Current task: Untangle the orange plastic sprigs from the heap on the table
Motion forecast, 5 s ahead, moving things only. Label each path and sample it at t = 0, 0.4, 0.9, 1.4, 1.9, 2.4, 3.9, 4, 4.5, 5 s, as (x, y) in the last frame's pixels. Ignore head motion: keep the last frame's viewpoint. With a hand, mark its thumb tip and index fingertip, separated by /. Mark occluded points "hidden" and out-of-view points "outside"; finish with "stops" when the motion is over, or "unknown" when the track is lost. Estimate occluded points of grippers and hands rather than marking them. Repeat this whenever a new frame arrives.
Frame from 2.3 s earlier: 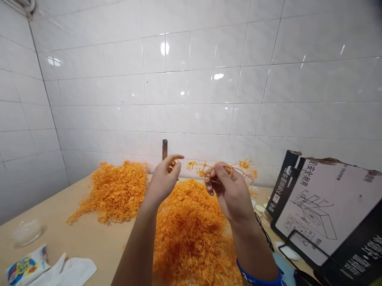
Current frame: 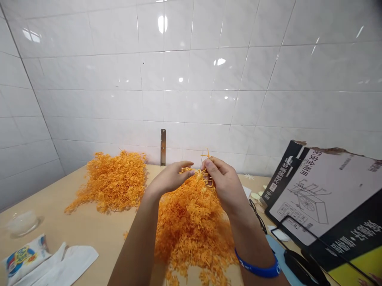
orange plastic sprig: (204, 172) (204, 178) (202, 162) (199, 166) (190, 207) (216, 163) (224, 164) (224, 164) (203, 169) (233, 170)
left hand: (196, 173)/(197, 165) (188, 184)/(192, 178) (196, 161)/(211, 144) (200, 152)/(216, 156) (180, 142)/(184, 159) (192, 158)/(192, 156) (190, 154)/(199, 155) (202, 165)/(204, 152) (202, 162)/(212, 152) (186, 158)/(186, 152)
right hand: (204, 158)/(203, 172) (210, 158)/(208, 167) (204, 159)/(203, 161) (201, 160)/(198, 161) (190, 178)/(201, 196) (209, 155)/(210, 168) (213, 153)/(209, 163) (214, 153)/(209, 161) (195, 165)/(193, 177) (208, 158)/(202, 172)

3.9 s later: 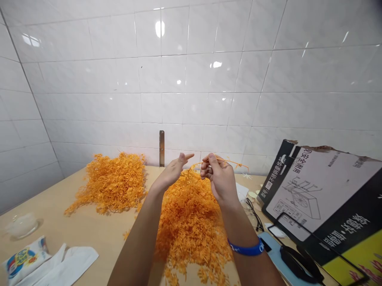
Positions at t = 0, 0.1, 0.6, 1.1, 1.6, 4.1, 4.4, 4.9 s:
orange plastic sprig: (218, 163) (219, 162) (198, 168) (227, 168) (233, 168) (200, 175) (202, 172) (201, 169)
left hand: (186, 154)/(195, 155) (197, 164)/(200, 152) (198, 161)/(207, 152) (183, 158)/(183, 152) (183, 169)/(189, 164) (177, 154)/(179, 150) (182, 159)/(185, 160) (186, 163)/(188, 162)
right hand: (208, 153)/(204, 162) (209, 152)/(205, 161) (191, 164)/(190, 176) (203, 157)/(198, 171) (205, 154)/(205, 163) (190, 166)/(190, 174) (191, 166)/(192, 174) (189, 167)/(198, 179)

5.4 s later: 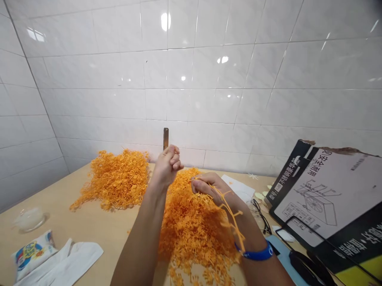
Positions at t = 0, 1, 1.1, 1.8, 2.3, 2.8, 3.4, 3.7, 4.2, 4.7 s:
orange plastic sprig: (226, 207) (197, 166) (196, 167) (225, 192) (283, 277) (276, 280) outside outside hidden hidden
left hand: (180, 144)/(182, 154) (197, 148)/(203, 157) (193, 146)/(198, 157) (193, 179)/(197, 175) (185, 197)/(188, 200) (191, 210)/(194, 210) outside outside outside (132, 182)/(134, 175)
right hand: (191, 175)/(200, 191) (195, 164)/(199, 177) (194, 167)/(201, 181) (206, 182)/(210, 199) (238, 241)/(233, 261) (241, 265)/(231, 254) outside outside (135, 204)/(142, 201) (140, 192)/(143, 185)

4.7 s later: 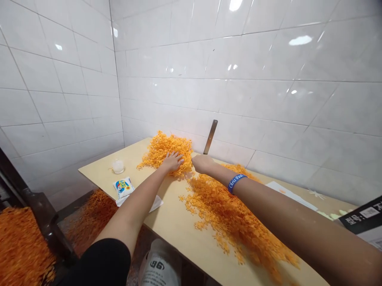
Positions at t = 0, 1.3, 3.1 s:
left hand: (184, 159)/(185, 154) (177, 164)/(174, 157) (174, 167)/(173, 160)
right hand: (192, 169)/(193, 164) (246, 178)/(237, 171) (198, 179)/(197, 177)

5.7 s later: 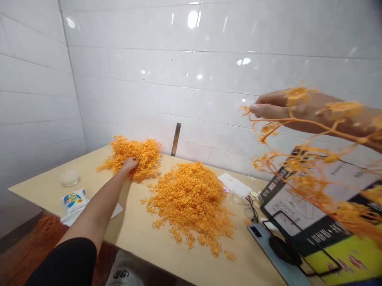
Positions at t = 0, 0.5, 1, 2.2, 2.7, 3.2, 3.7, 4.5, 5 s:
orange plastic sprig: (316, 155) (211, 149) (221, 208) (107, 258) (173, 247) (178, 265) (181, 275) (154, 241) (159, 237)
left hand: (142, 163)/(139, 160) (183, 137)/(184, 134) (168, 130)/(173, 129) (134, 203)/(131, 219) (173, 220)/(171, 217) (173, 237)/(178, 233) (159, 233)/(165, 240) (150, 210)/(153, 213) (151, 217)/(154, 221)
right hand: (246, 106)/(258, 118) (221, 127)/(220, 135) (222, 159)/(225, 172) (230, 200)/(221, 207) (194, 183)/(187, 184) (173, 249)/(170, 248) (177, 280)/(183, 280) (196, 189)/(187, 177) (173, 226)/(184, 243)

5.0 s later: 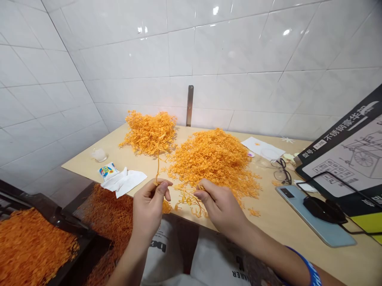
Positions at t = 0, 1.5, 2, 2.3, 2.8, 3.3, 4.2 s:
orange plastic sprig: (179, 199) (173, 205) (165, 202) (130, 200) (158, 213) (192, 235) (171, 244)
left hand: (168, 182)/(172, 186) (167, 179)/(171, 184) (150, 187)/(155, 193) (108, 186)/(111, 187) (157, 191)/(160, 182) (190, 206)/(185, 216) (173, 219)/(161, 237)
right hand: (192, 189)/(205, 203) (176, 203)/(173, 200) (189, 220)/(197, 239) (201, 232)/(217, 254) (200, 222)/(204, 232) (184, 226)/(181, 233) (242, 198)/(268, 215)

